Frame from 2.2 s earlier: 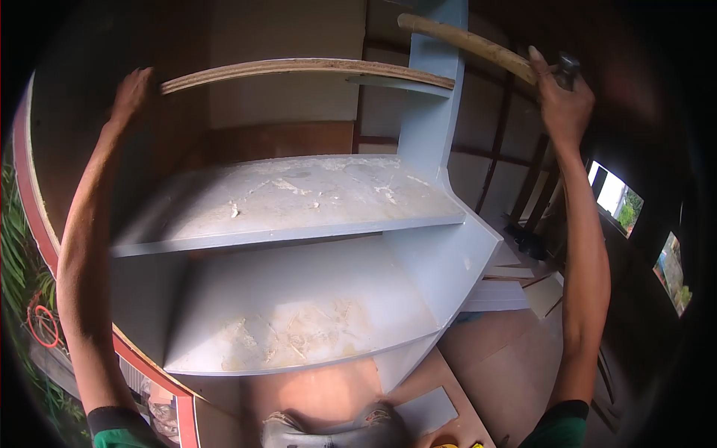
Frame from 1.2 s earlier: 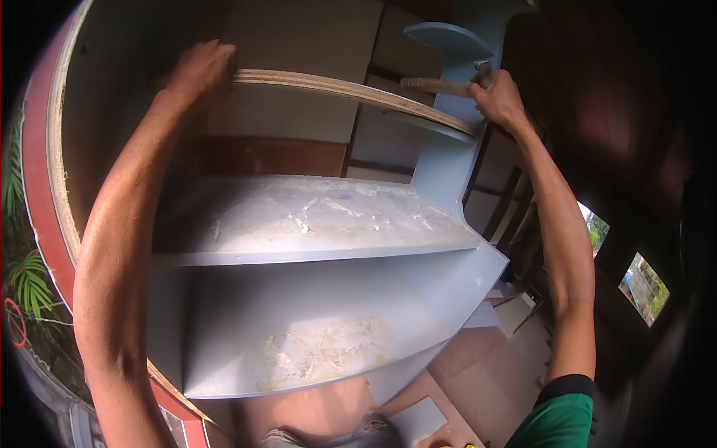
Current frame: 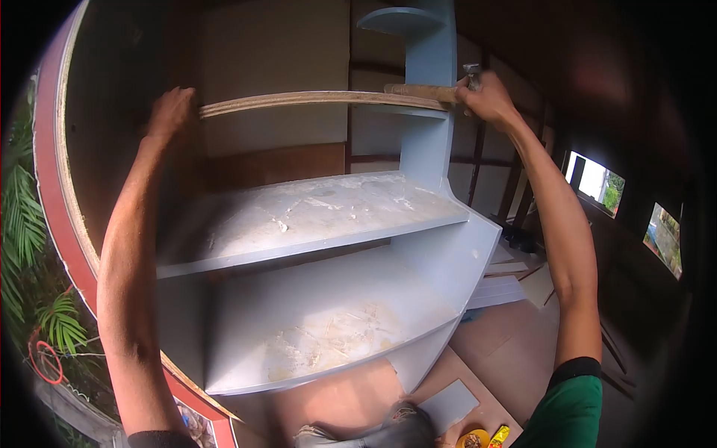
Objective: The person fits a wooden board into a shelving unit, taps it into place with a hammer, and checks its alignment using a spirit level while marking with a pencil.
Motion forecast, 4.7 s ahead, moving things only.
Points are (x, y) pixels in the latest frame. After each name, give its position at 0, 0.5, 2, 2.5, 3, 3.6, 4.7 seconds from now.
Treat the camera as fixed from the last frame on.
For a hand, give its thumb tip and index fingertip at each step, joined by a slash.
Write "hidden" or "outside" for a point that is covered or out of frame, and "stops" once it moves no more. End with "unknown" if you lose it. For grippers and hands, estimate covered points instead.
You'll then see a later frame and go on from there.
claw hammer with wooden handle: (439, 94) (545, 203) outside hidden hidden hidden hidden
silver spirit level: hidden hidden outside (559, 423) (614, 296) (395, 51) (326, 69)
left hand: (193, 112)/(188, 100) (250, 186)/(199, 97) outside/(416, 441) unknown
right hand: (460, 80)/(463, 86) (570, 259)/(564, 245) outside unknown

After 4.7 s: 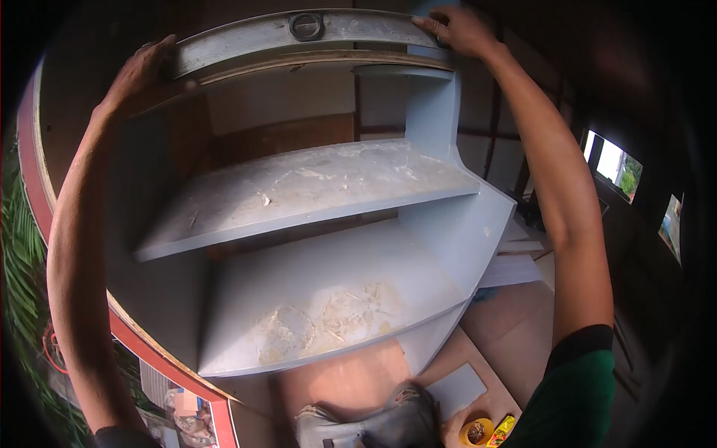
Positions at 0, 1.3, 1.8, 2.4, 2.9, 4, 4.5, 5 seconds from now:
left hand: (178, 81)/(173, 33) (186, 97)/(167, 43) (186, 102)/(166, 45) (178, 99)/(160, 50) stops
right hand: (417, 19)/(434, 14) (418, 27)/(434, 28) (418, 26)/(434, 30) (422, 61)/(435, 27) stops

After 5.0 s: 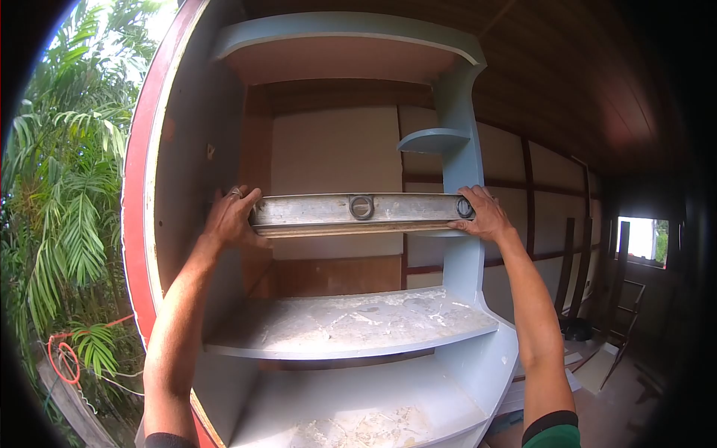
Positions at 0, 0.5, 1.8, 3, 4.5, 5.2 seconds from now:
silver spirit level: (361, 207) (361, 208) (361, 205) (358, 208) (339, 226) (340, 230)
plywood shelf board: (361, 227) (256, 249) stops
left hand: (266, 244)/(255, 199) (267, 243)/(256, 197) (374, 228)/(353, 194) (364, 235)/(349, 199) (351, 213)/(348, 196) (348, 211)/(346, 203)
right hand: (453, 227)/(461, 190) (452, 225)/(460, 190) (449, 226)/(459, 187) (545, 425)/(529, 347) (231, 233)/(232, 225) (231, 235)/(229, 228)

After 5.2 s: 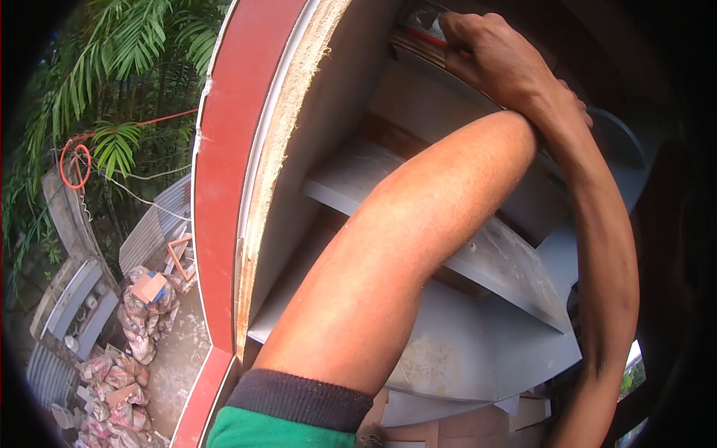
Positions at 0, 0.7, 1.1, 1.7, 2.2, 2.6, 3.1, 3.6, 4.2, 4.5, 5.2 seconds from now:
silver spirit level: (543, 143) (542, 147) (540, 144) (575, 144) (562, 396) outside outside outside outside outside outside
red carpenter pencil: (432, 40) (430, 38) (430, 38) (631, 72) (592, 438) outside outside outside outside outside hidden
left hand: (569, 136)/(568, 127) (569, 141)/(568, 127) (563, 134)/(562, 123) (570, 145)/(581, 122) (560, 409)/(587, 388) outside outside outside outside outside outside
right hand: (455, 50)/(460, 41) (454, 46)/(461, 40) (454, 37)/(465, 46) (638, 108)/(641, 95) outside/(587, 440) outside outside outside outside outside unknown

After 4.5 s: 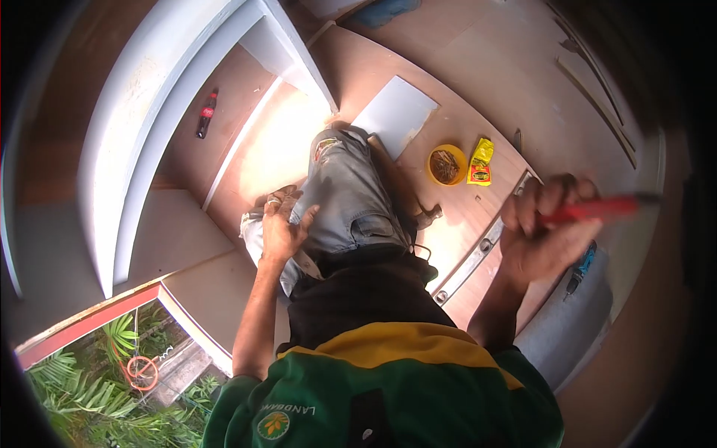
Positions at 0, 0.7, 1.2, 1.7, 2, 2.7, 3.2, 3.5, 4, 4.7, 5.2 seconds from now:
claw hammer with wooden handle: (401, 185) (401, 185) (401, 185) (409, 176) (421, 161) outside hidden hidden hidden hidden hidden
red carpenter pencil: (594, 209) (620, 410) hidden hidden hidden hidden hidden hidden hidden hidden hidden
left hand: (315, 208)/(299, 191) (292, 222)/(276, 210) (296, 226)/(280, 215) (259, 229)/(243, 221) (124, 225)/(95, 225) unknown
right hand: (593, 220)/(569, 190) (604, 410)/(606, 399) unknown

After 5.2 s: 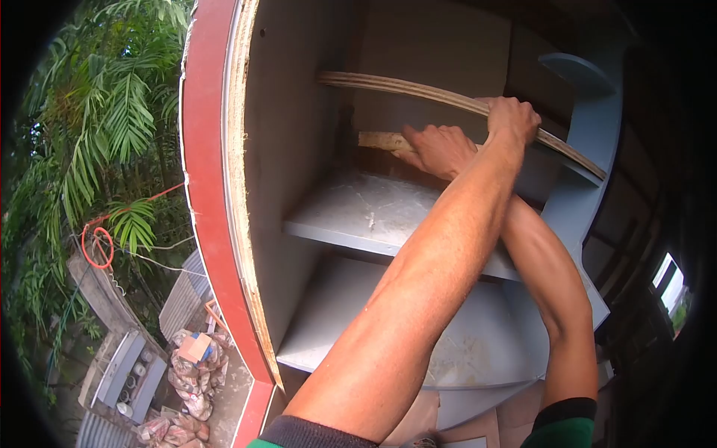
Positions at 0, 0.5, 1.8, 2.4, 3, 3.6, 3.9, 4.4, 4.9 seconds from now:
claw hammer with wooden handle: (401, 142) (393, 135) (504, 235) (529, 247) (644, 206) (626, 153) (619, 163) (619, 160) (645, 260)
plywood shelf board: (476, 106) (477, 106) (515, 122) (515, 122) (508, 119) (503, 116) (498, 115) (495, 112) (522, 128)
left hand: (522, 122)/(523, 121) (522, 123)/(522, 121) (463, 223)/(429, 173) (492, 190)/(481, 142) (482, 122)/(483, 87) (460, 96)/(457, 89) (459, 98)/(457, 87) (457, 101)/(453, 82) (484, 185)/(446, 125)
right hand: (399, 151)/(414, 137) (389, 147)/(403, 133) (503, 242)/(514, 232) (543, 279)/(552, 248) (653, 248)/(656, 241) (631, 150)/(633, 141) (630, 161)/(629, 153) (633, 159)/(633, 149) (635, 298)/(643, 276)

